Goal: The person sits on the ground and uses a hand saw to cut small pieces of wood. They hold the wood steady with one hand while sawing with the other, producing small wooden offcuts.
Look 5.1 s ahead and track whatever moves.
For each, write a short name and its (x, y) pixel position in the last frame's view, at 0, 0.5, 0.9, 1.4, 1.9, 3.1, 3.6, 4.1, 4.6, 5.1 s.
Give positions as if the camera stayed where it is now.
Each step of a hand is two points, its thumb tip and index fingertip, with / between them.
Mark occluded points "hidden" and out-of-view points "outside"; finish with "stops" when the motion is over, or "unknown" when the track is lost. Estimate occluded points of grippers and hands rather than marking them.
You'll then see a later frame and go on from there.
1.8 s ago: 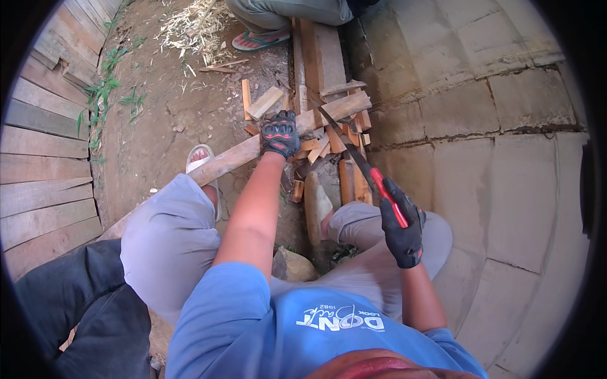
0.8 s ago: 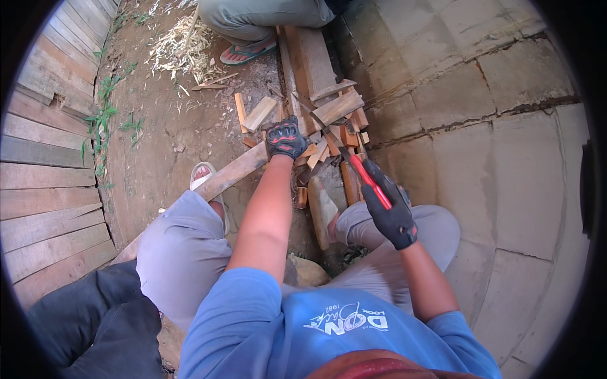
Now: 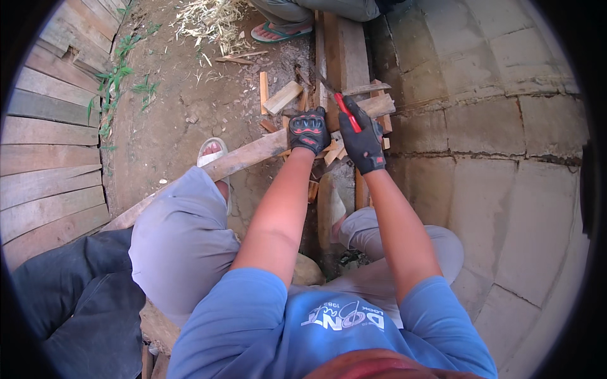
hand saw with red handle: (334, 93) (360, 124) (381, 160) (341, 102) (394, 187) (389, 176) (332, 91) (398, 187) (332, 89) (397, 187)
right hand: (342, 115)/(347, 99) (378, 157)/(379, 139) (407, 199)/(407, 181) (356, 126)/(358, 109) (419, 237)/(421, 216) (417, 222)/(421, 199) (348, 107)/(350, 94) (424, 238)/(429, 215) (344, 103)/(346, 90) (424, 240)/(427, 219)

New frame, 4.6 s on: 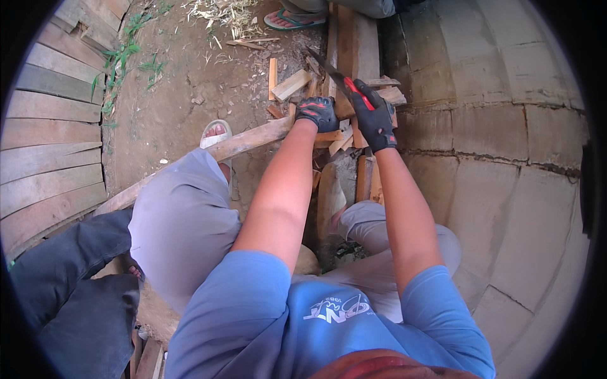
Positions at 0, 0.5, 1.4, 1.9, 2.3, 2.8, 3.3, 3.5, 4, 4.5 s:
hand saw with red handle: (342, 81) (401, 182) (381, 146) (343, 86) (354, 102) (363, 128) (361, 120) (391, 183) (341, 83) (390, 176)
right hand: (354, 96)/(356, 84) (424, 236)/(428, 216) (405, 186)/(408, 167) (363, 108)/(365, 94) (373, 127)/(375, 113) (385, 163)/(387, 144) (378, 156)/(382, 138) (410, 234)/(416, 211) (353, 103)/(357, 90) (407, 224)/(411, 203)

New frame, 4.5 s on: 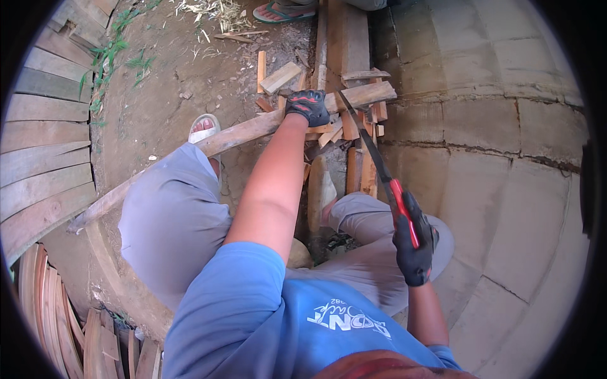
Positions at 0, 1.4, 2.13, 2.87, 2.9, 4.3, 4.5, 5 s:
hand saw with red handle: (381, 167) (382, 150) (339, 81) (334, 77) (333, 77) (385, 148) (386, 146) (373, 121)
right hand: (399, 215)/(403, 194) (408, 196)/(409, 177) (358, 106)/(361, 92) (352, 91)/(353, 80) (349, 87)/(350, 77) (408, 181)/(410, 167) (403, 183)/(407, 167) (398, 145)/(402, 127)

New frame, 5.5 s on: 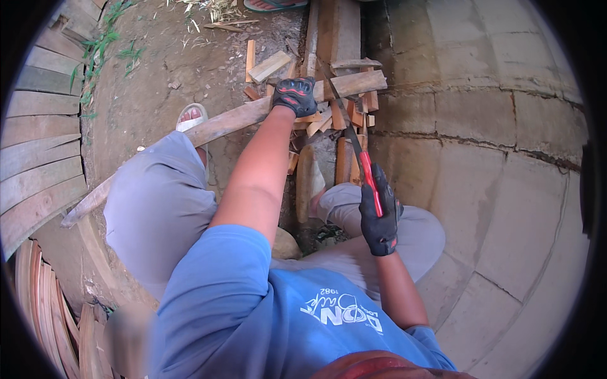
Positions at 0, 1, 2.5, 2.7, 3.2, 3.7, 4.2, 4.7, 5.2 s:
hand saw with red handle: (357, 142) (365, 147) (370, 148) (346, 108) (355, 107) (368, 110) (366, 106) (404, 87) (342, 78)
left hand: (311, 100)/(308, 87) (313, 104)/(308, 88) (311, 102)/(306, 87) (312, 100)/(307, 87) (318, 109)/(307, 87) (308, 87)/(308, 80) (311, 84)/(306, 78) (312, 100)/(311, 88) (314, 103)/(310, 90)
right hand: (367, 188)/(375, 168) (378, 193)/(387, 170) (390, 193)/(396, 172) (359, 142)/(361, 123) (375, 140)/(377, 122) (386, 149)/(389, 129) (389, 141)/(393, 123) (420, 137)/(432, 113) (360, 99)/(363, 86)

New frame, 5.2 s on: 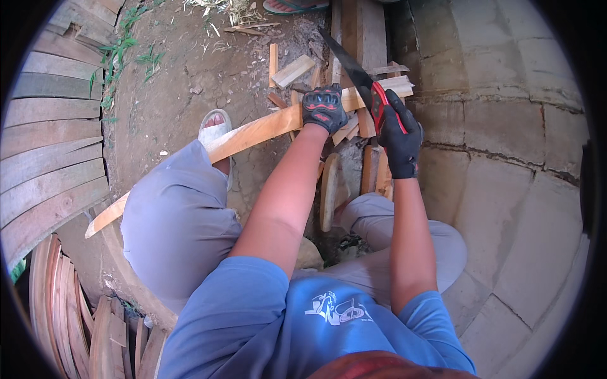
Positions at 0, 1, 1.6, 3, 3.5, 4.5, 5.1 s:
hand saw with red handle: (367, 85) (409, 162) (388, 145) (494, 91) (516, 107) (512, 120) (514, 134)
long wooden plank: (249, 135) (250, 138) (251, 134) (376, 183) (382, 176) (335, 172) (384, 202)
left hand: (339, 110)/(335, 96) (341, 107)/(336, 95) (340, 106)/(335, 93) (311, 103)/(311, 97) (310, 108)/(307, 83) (309, 116)/(304, 91) (329, 104)/(305, 92)
right hand: (387, 108)/(389, 94) (434, 206)/(435, 184) (413, 185)/(414, 164) (493, 125)/(497, 106) (501, 136)/(510, 122) (518, 138)/(518, 120) (525, 144)/(525, 125)

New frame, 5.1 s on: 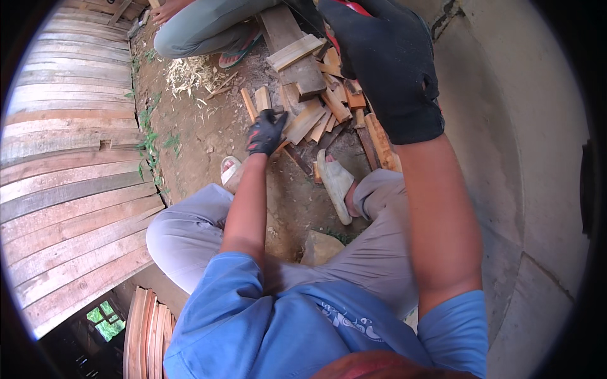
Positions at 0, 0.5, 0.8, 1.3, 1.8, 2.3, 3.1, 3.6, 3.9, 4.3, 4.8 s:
hand saw with red handle: (321, 13) (311, 14) (308, 20) (311, 22) hidden hidden (317, 4) (313, 4) (309, 5) (312, 5) outside
long wooden plank: (232, 183) (222, 197) (222, 197) (225, 194) (239, 184) (244, 183) (246, 183) (248, 182) (246, 182) (248, 182) (231, 183)
short wooden offcut: (304, 121) (313, 118) (320, 122) (336, 109) (336, 109) hidden hidden hidden hidden hidden hidden
left hand: (286, 114)/(270, 114) (315, 130)/(303, 123) (312, 129)/(309, 123) (284, 131)/(271, 117) (284, 140)/(270, 122) (284, 138)/(271, 120) (284, 139)/(271, 120) (283, 139)/(271, 121) (282, 139)/(270, 121) (285, 138)/(272, 119) (273, 131)/(258, 118)
right hand: (338, 2)/outside (328, 3)/outside (322, 4)/outside (326, 2)/outside outside (327, 3)/(318, 5) (321, 4)/(318, 12) (315, 7)/(314, 8) (312, 8)/(311, 6) (311, 5)/(312, 1) outside

